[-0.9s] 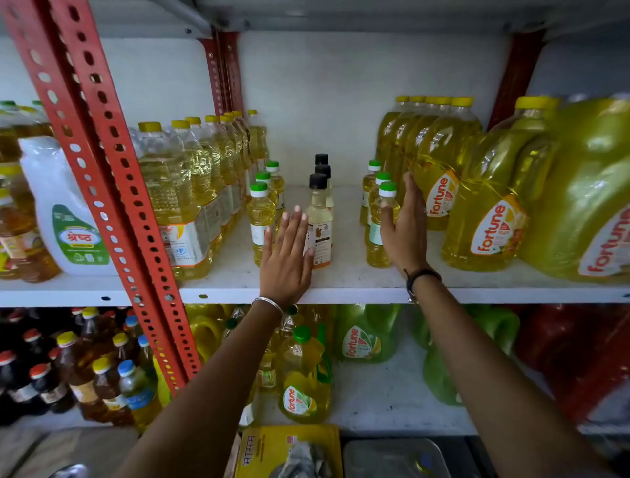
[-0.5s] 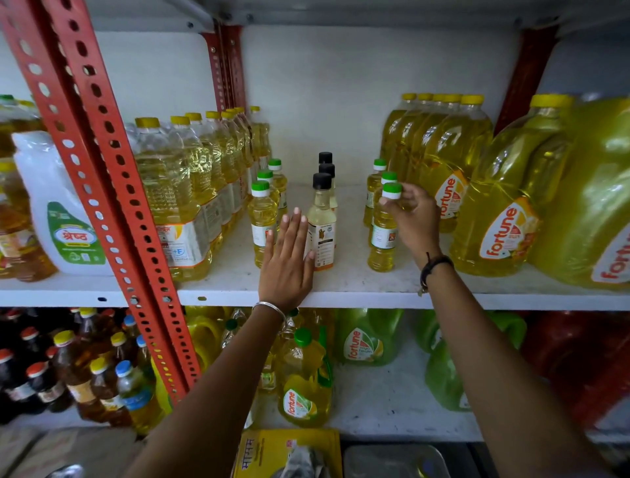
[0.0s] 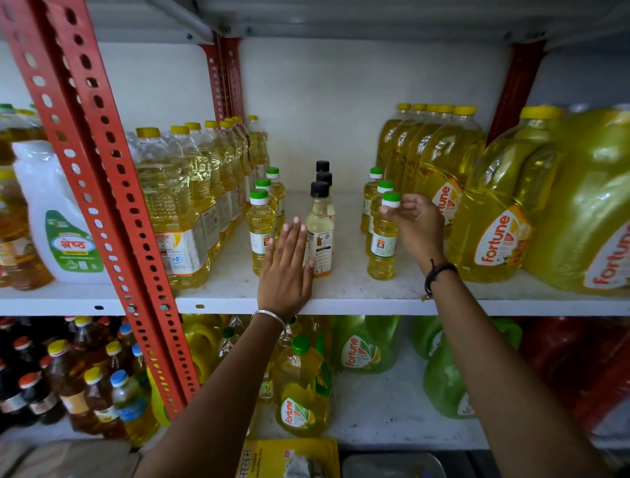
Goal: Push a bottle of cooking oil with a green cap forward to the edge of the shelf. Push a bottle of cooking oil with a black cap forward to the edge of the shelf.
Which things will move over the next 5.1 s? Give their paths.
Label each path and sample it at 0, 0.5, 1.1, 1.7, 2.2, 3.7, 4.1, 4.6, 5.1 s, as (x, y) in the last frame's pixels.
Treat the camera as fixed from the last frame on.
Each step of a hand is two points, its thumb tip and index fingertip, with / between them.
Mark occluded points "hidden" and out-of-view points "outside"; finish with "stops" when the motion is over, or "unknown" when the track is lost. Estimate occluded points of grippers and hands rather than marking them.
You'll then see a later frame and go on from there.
small green-capped oil bottle: (384, 239) (385, 240) (394, 252) stops
small black-capped oil bottle: (320, 233) (320, 233) (320, 233) (320, 233) (320, 233) (319, 239) (320, 248) (320, 242) (320, 242)
left hand: (309, 257)/(299, 225) (310, 258)/(298, 225) (311, 259)/(300, 226) (307, 262)/(296, 228) (265, 252)/(252, 219) (267, 254)/(254, 221) (267, 254)/(254, 221) (263, 253)/(250, 219) (199, 242)/(184, 208)
right hand: (380, 208)/(395, 198) (377, 203)/(395, 200) (390, 217)/(398, 212) (401, 213)/(419, 204) (325, 204)/(335, 189) (313, 212)/(321, 202) (315, 217)/(323, 205) (316, 219)/(341, 200) (257, 214)/(270, 195)

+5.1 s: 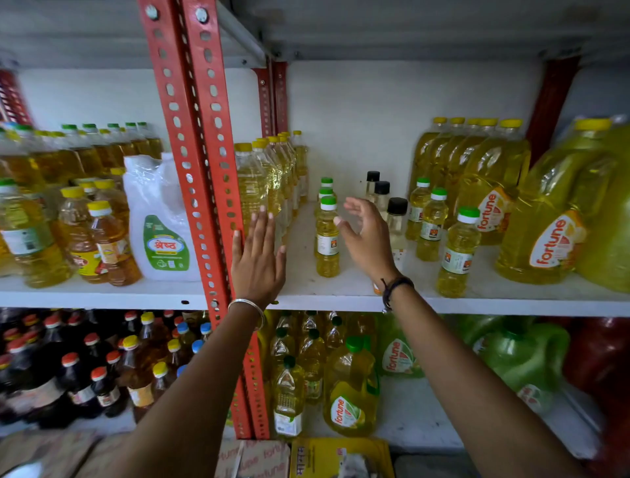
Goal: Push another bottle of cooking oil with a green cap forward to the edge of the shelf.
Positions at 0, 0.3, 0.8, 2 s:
right hand: (337, 217)/(345, 200) (326, 214)/(332, 196) (308, 209)/(326, 205) (317, 217)/(324, 209)

